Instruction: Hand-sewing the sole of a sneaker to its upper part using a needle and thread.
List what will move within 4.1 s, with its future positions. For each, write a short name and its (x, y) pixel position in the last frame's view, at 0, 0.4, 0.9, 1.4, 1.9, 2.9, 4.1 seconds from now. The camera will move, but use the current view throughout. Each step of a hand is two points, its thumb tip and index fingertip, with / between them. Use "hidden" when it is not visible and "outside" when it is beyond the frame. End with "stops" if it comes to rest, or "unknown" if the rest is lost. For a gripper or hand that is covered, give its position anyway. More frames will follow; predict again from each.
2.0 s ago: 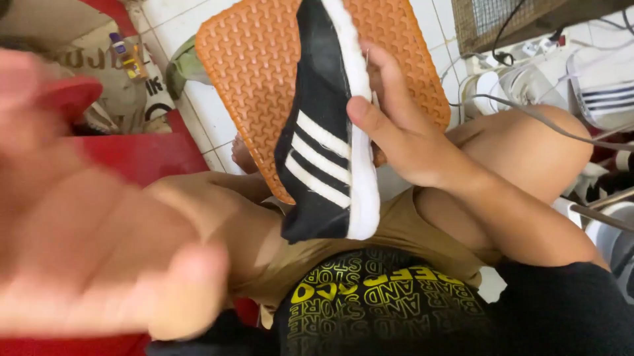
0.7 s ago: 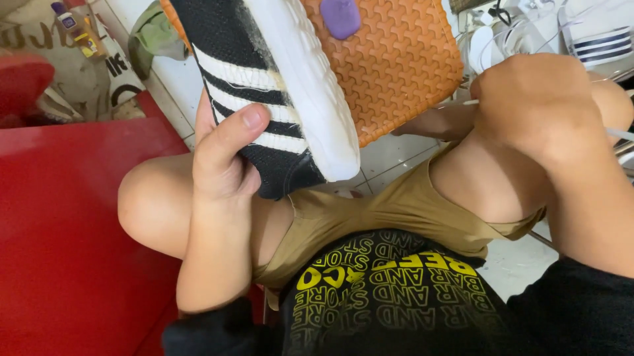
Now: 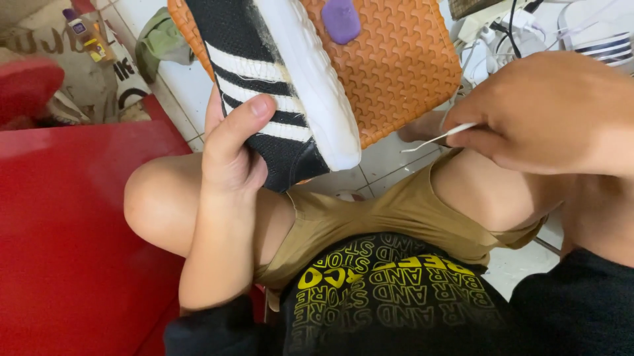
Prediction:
black sneaker with white stripes and sole: (277, 84) (279, 75) (296, 64) (301, 23) (292, 37) (275, 52) (282, 58)
thin metal needle tool with hooked tip: (458, 130) (478, 137) (446, 83) outside outside (367, 18) (317, 25)
left hand: (268, 104)/(252, 44) (268, 93)/(256, 37) (240, 51)/(259, 14) (264, 18)/(296, 20) (284, 81)/outside (288, 66)/(291, 37) (271, 34)/(280, 6)
right hand: (460, 131)/(462, 138) (467, 157)/(445, 157) unknown

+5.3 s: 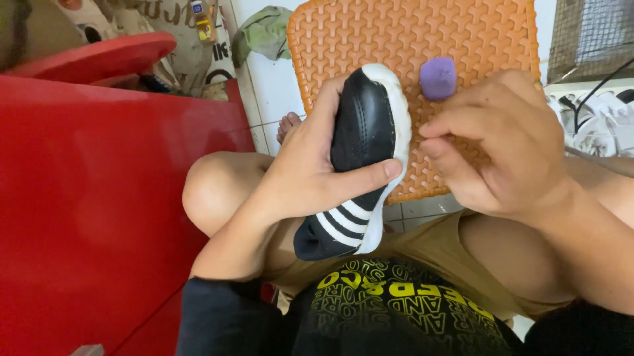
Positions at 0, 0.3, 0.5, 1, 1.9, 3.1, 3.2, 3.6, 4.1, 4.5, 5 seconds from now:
thin metal needle tool with hooked tip: (406, 98) (403, 103) (399, 93) (401, 96) (396, 106) (398, 110) (400, 111) stops
left hand: (391, 163)/(363, 75) (387, 135)/(362, 64) (383, 126)/(365, 65) (388, 132)/(366, 66) (389, 137)/(369, 69) (390, 135)/(370, 67) (391, 136)/(371, 68) (395, 140)/(376, 71) (395, 139)/(376, 72) (393, 134)/(375, 71) (378, 110)/(371, 65)
right hand: (432, 128)/(434, 123) (421, 109)/(419, 105) (423, 95)/(413, 88) (423, 99)/(414, 91) (422, 101)/(412, 93) (428, 103)/(414, 101) (428, 104)/(415, 102) (430, 106)/(421, 106) (430, 109)/(419, 107) (432, 105)/(421, 105) (428, 108)/(417, 111)

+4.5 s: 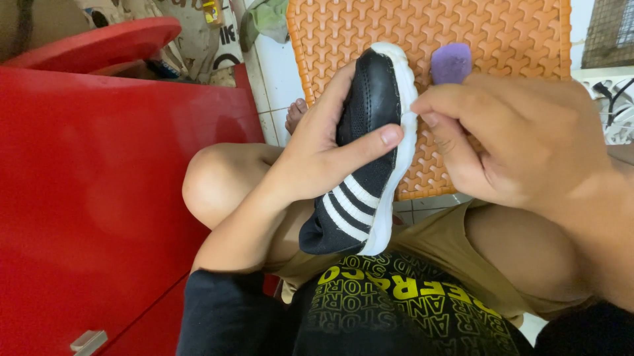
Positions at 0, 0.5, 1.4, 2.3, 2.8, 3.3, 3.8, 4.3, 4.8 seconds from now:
black sneaker with white stripes and sole: (369, 149) (368, 147) (369, 147) (369, 148) (369, 148) (369, 147) (373, 149) (367, 145) (353, 122)
thin metal needle tool with hooked tip: (408, 112) (406, 114) (404, 117) (406, 115) (406, 118) (405, 116) (407, 139) (432, 136) (407, 122)
left hand: (396, 135)/(381, 64) (380, 109)/(378, 57) (380, 109)/(376, 56) (381, 110)/(379, 58) (381, 110)/(381, 60) (380, 109)/(378, 58) (386, 113)/(370, 58) (375, 106)/(362, 54) (340, 71)/(340, 21)
right hand: (442, 103)/(430, 103) (438, 107)/(425, 110) (437, 108)/(424, 109) (437, 109)/(425, 110) (436, 108)/(426, 112) (433, 110)/(423, 111) (415, 128)/(414, 125) (442, 137)/(443, 124) (438, 125)/(427, 106)

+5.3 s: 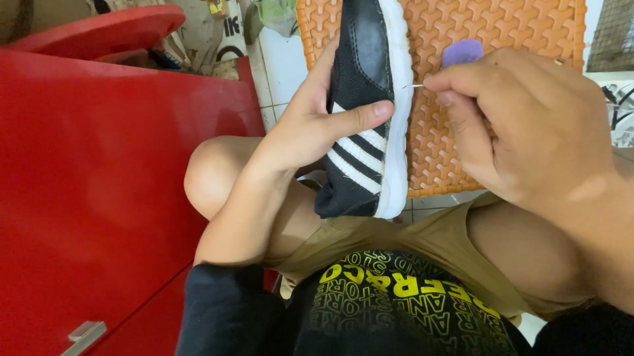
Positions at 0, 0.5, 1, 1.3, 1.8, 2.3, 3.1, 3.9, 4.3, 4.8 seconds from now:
thin metal needle tool with hooked tip: (418, 86) (407, 98) (405, 103) (406, 99) (408, 98) (466, 95) (466, 93) (461, 98) (463, 97) (476, 85)
right hand: (452, 88)/(439, 82) (446, 97)/(425, 94) (447, 104)/(425, 102) (450, 100)/(426, 95) (450, 99)/(426, 95) (460, 96)/(424, 98) (469, 102)/(431, 95) (457, 111)/(426, 103) (459, 102)/(429, 102) (465, 89)/(434, 90)

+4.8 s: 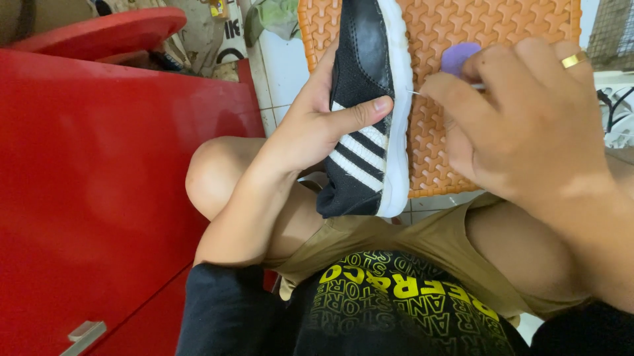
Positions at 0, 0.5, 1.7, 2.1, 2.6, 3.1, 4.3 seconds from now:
thin metal needle tool with hooked tip: (475, 87) (464, 95) (471, 90) (414, 99) (418, 131) (428, 103) (425, 95)
left hand: (386, 103)/(377, 41) (387, 102)/(376, 37) (387, 103)/(375, 38) (386, 103)/(377, 42) (390, 105)/(367, 27) (393, 114)/(370, 28) (388, 118)/(381, 39)
right hand: (465, 91)/(435, 91) (458, 108)/(427, 97) (456, 91)/(432, 91) (447, 92)/(428, 89) (412, 103)/(411, 106) (437, 98)/(444, 98) (479, 90)/(443, 85)

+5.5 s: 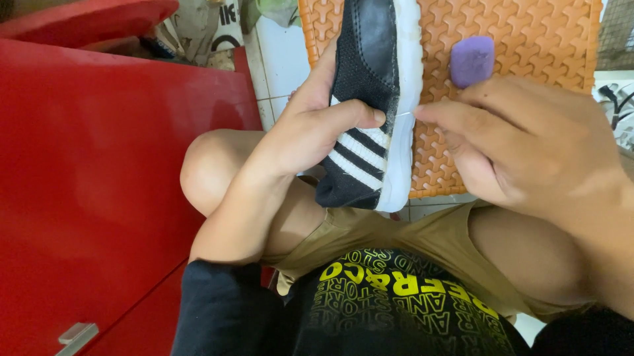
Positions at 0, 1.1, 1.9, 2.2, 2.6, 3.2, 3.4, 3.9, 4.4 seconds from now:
right hand: (468, 114)/(422, 113) (458, 110)/(427, 110) (461, 109)/(424, 112) (459, 113)/(422, 113) (461, 111)/(422, 113) (454, 117)/(423, 112) (456, 113)/(422, 113) stops

